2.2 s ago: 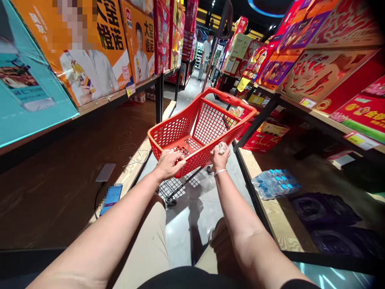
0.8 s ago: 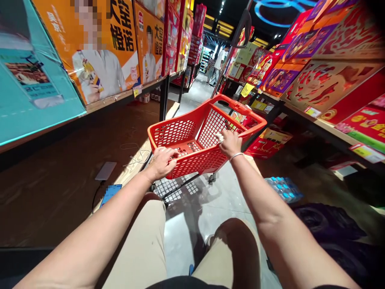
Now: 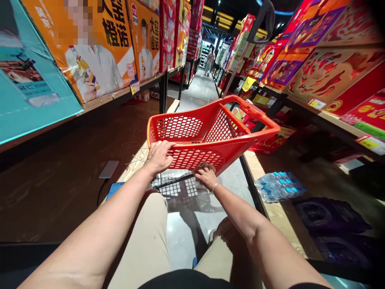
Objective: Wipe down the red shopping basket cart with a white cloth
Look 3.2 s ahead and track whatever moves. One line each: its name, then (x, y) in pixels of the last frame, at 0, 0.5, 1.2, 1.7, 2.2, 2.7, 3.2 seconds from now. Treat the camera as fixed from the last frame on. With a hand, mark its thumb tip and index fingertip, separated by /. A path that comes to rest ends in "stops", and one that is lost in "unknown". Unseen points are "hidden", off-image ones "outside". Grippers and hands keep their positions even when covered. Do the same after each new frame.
white cloth: (203, 168) (214, 164) (224, 148) (267, 141) (226, 164) (222, 173) (211, 170)
left hand: (170, 155)/(175, 145) (170, 154)/(174, 146) (202, 155)/(208, 142) (202, 156)/(206, 144) (198, 153)/(203, 142) (192, 149)/(197, 141) (212, 146)/(214, 138)
right hand: (198, 175)/(193, 176) (212, 171)/(207, 171) (222, 155)/(217, 151) (264, 140)/(263, 135) (227, 169)/(225, 167) (226, 176)/(222, 175) (207, 179)/(204, 177)

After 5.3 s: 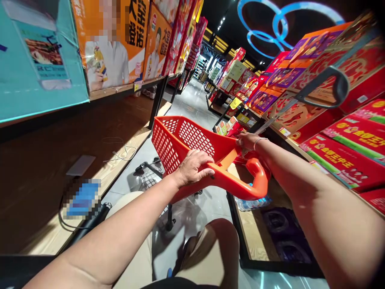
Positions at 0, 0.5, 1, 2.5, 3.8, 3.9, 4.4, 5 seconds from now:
red shopping basket cart: (202, 157) (201, 162) (205, 162) (224, 161) (213, 158) stops
white cloth: hidden (223, 156) (256, 160) (269, 153) (249, 151) (250, 154) (246, 160) (260, 183)
left hand: (216, 171)/(213, 165) (215, 171)/(212, 163) (213, 170)/(210, 164) (237, 170)/(222, 168) (235, 166)/(230, 144) (228, 166)/(223, 144) (219, 161)/(216, 140) (215, 156)/(213, 137)

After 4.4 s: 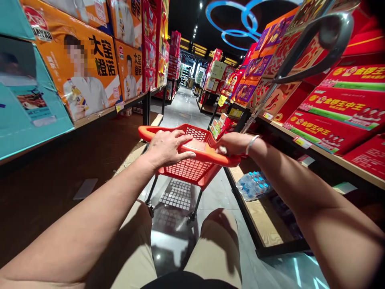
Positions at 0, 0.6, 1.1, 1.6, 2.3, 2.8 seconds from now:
red shopping basket cart: (189, 157) (189, 155) (188, 152) (186, 152) (183, 148) (184, 148)
white cloth: (221, 149) (227, 165) (238, 158) (204, 147) (285, 72) (300, 36)
left hand: (194, 155)/(190, 138) (190, 152)/(188, 136) (185, 152)/(183, 137) (180, 150)/(179, 135) (211, 168)/(210, 151) (206, 166)/(203, 154)
right hand: (222, 153)/(222, 153) (220, 166)/(223, 158) (231, 159)/(229, 154) (206, 154)/(203, 154) (283, 60)/(284, 55) (289, 26)/(280, 25)

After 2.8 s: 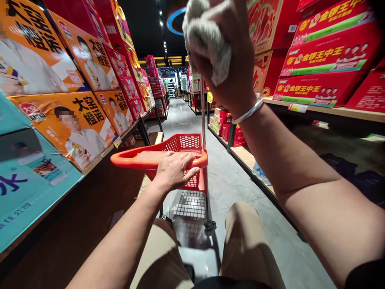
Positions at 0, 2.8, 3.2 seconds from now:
red shopping basket cart: (174, 161) hidden (168, 169)
white cloth: (208, 42) (193, 157) hidden
right hand: (190, 43)/(191, 39) (192, 165)/(192, 156) unknown

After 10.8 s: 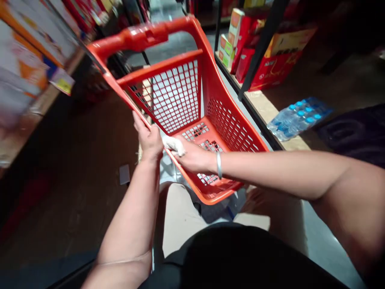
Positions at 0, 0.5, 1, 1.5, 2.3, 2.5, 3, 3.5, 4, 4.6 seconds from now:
red shopping basket cart: hidden (199, 125) (202, 111) (194, 111) (183, 104) (183, 104) (183, 104) (188, 103) (187, 104) (188, 110)
white cloth: (173, 144) (198, 148) (238, 116) (227, 139) (210, 174) (204, 172) (203, 108) (152, 113) (217, 107) (215, 109)
right hand: (173, 157)/(166, 146) (203, 170)/(184, 149) (236, 129)/(226, 123) unknown

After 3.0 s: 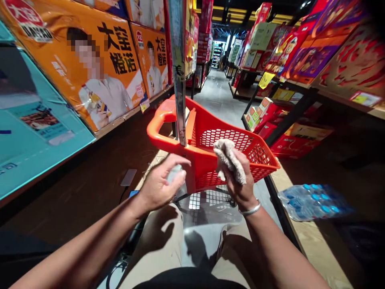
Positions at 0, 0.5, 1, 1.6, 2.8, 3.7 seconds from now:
red shopping basket cart: (214, 149) (217, 150) (216, 150) (215, 154) (221, 157) (224, 158)
white cloth: (229, 160) (194, 149) (237, 159) (234, 160) (191, 176) (213, 157)
left hand: (184, 172)/(190, 165) (185, 149)/(175, 144) (180, 151)/(175, 144) (177, 152)/(170, 143) (175, 146)/(175, 142) (196, 161)/(203, 143)
right hand: (221, 169)/(230, 150) (192, 155)/(188, 137) (236, 166)/(230, 151) (230, 162)/(229, 155) (191, 184)/(184, 183) (212, 170)/(208, 162)

